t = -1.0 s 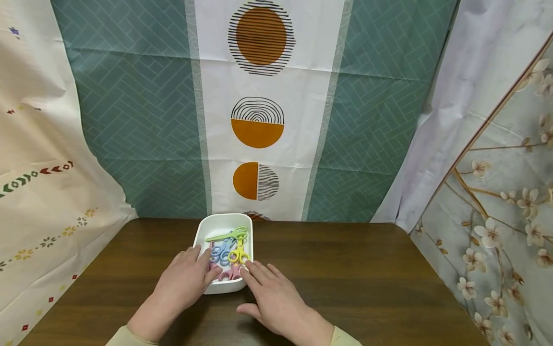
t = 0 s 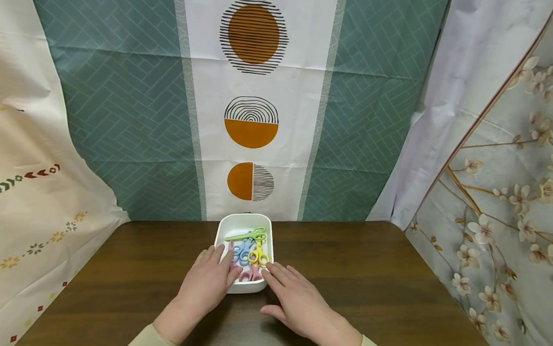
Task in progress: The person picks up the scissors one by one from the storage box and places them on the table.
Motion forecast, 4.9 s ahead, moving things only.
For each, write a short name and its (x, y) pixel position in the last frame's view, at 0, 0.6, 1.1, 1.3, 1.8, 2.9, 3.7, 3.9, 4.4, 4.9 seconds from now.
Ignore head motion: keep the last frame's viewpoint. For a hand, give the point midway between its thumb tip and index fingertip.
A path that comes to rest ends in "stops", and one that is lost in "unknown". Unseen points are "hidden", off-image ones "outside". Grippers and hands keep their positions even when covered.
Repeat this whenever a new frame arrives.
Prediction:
yellow scissors: (258, 253) (258, 253) (258, 253) (258, 253) (258, 253) (258, 253) (258, 253) (258, 253) (261, 246) (263, 242)
left hand: (233, 262) (235, 272) (224, 280) stops

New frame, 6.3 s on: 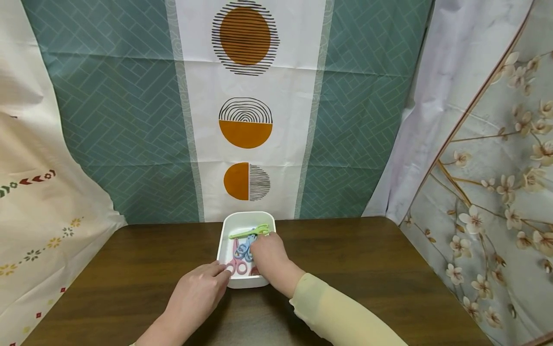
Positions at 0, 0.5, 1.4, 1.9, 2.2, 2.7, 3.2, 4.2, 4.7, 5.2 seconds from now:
yellow scissors: hidden hidden (263, 247) (281, 242) (294, 241) (310, 254) (313, 260) (315, 262) (316, 260) (328, 253)
right hand: (255, 258) (255, 259) (269, 253) (287, 249) (300, 249) (313, 260) (316, 277) (306, 289) (307, 288) (316, 279)

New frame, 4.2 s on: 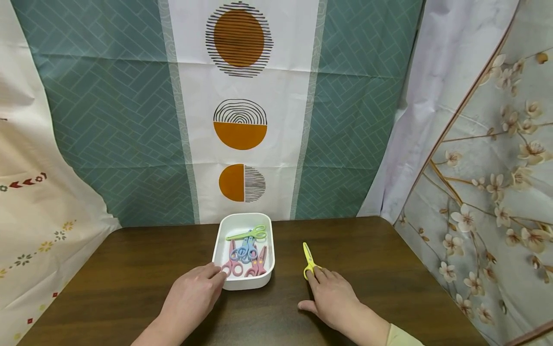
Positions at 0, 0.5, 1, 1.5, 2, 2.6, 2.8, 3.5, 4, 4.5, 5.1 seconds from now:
yellow scissors: (310, 262) (312, 260) (323, 253) (344, 245) (361, 240) (377, 238) (379, 237) (384, 237) stops
right hand: (302, 289) (302, 288) (312, 279) (332, 268) (350, 260) (366, 256) (371, 255) (377, 259) (380, 259) (382, 257) (380, 248)

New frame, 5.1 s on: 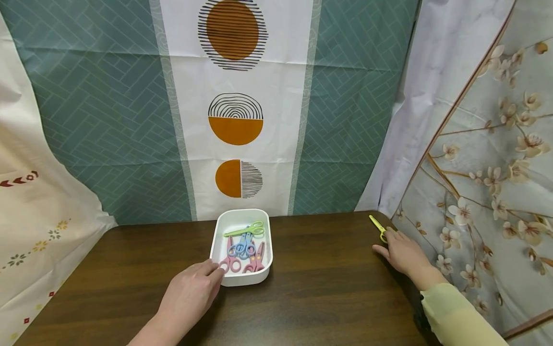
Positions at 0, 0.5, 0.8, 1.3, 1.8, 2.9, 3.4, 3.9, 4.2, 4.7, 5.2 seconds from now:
green scissors: (247, 230) (247, 230) (247, 230) (247, 230) (247, 230) (247, 230) (247, 230) (234, 232) stops
right hand: (378, 242) (351, 235) (331, 235) (305, 234) (277, 229) (246, 231) (239, 233) (242, 233) (243, 233) (249, 235) (247, 236)

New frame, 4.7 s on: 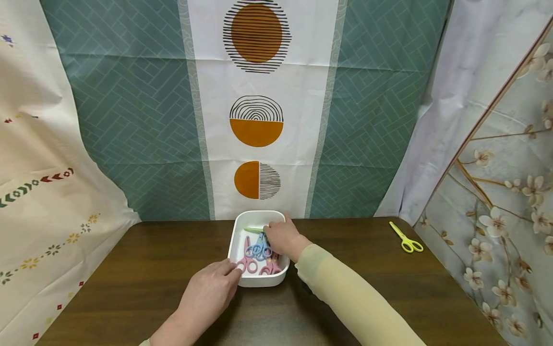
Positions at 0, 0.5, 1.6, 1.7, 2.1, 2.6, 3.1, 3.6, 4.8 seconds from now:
green scissors: (257, 231) (255, 232) (257, 233) (257, 232) (256, 224) (266, 216) (280, 226) (307, 234) (327, 250)
right hand: (266, 236) (264, 237) (260, 239) (260, 239) (261, 233) (270, 227) (287, 236) (312, 243) (329, 261)

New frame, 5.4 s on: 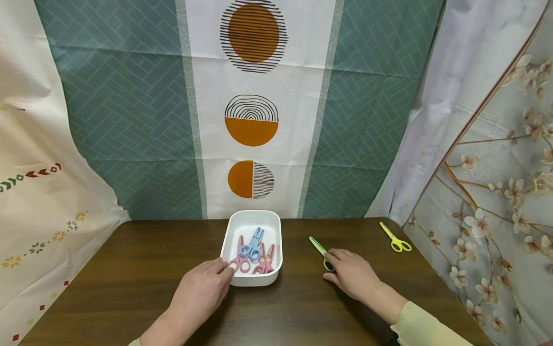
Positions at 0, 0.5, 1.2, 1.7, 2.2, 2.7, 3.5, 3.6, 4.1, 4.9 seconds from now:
green scissors: (323, 252) (324, 252) (323, 252) (327, 250) (337, 246) (352, 241) (370, 235) (371, 235) (375, 234) (378, 236)
right hand: (323, 266) (323, 274) (323, 276) (324, 273) (332, 269) (344, 262) (362, 254) (363, 253) (368, 251) (374, 248)

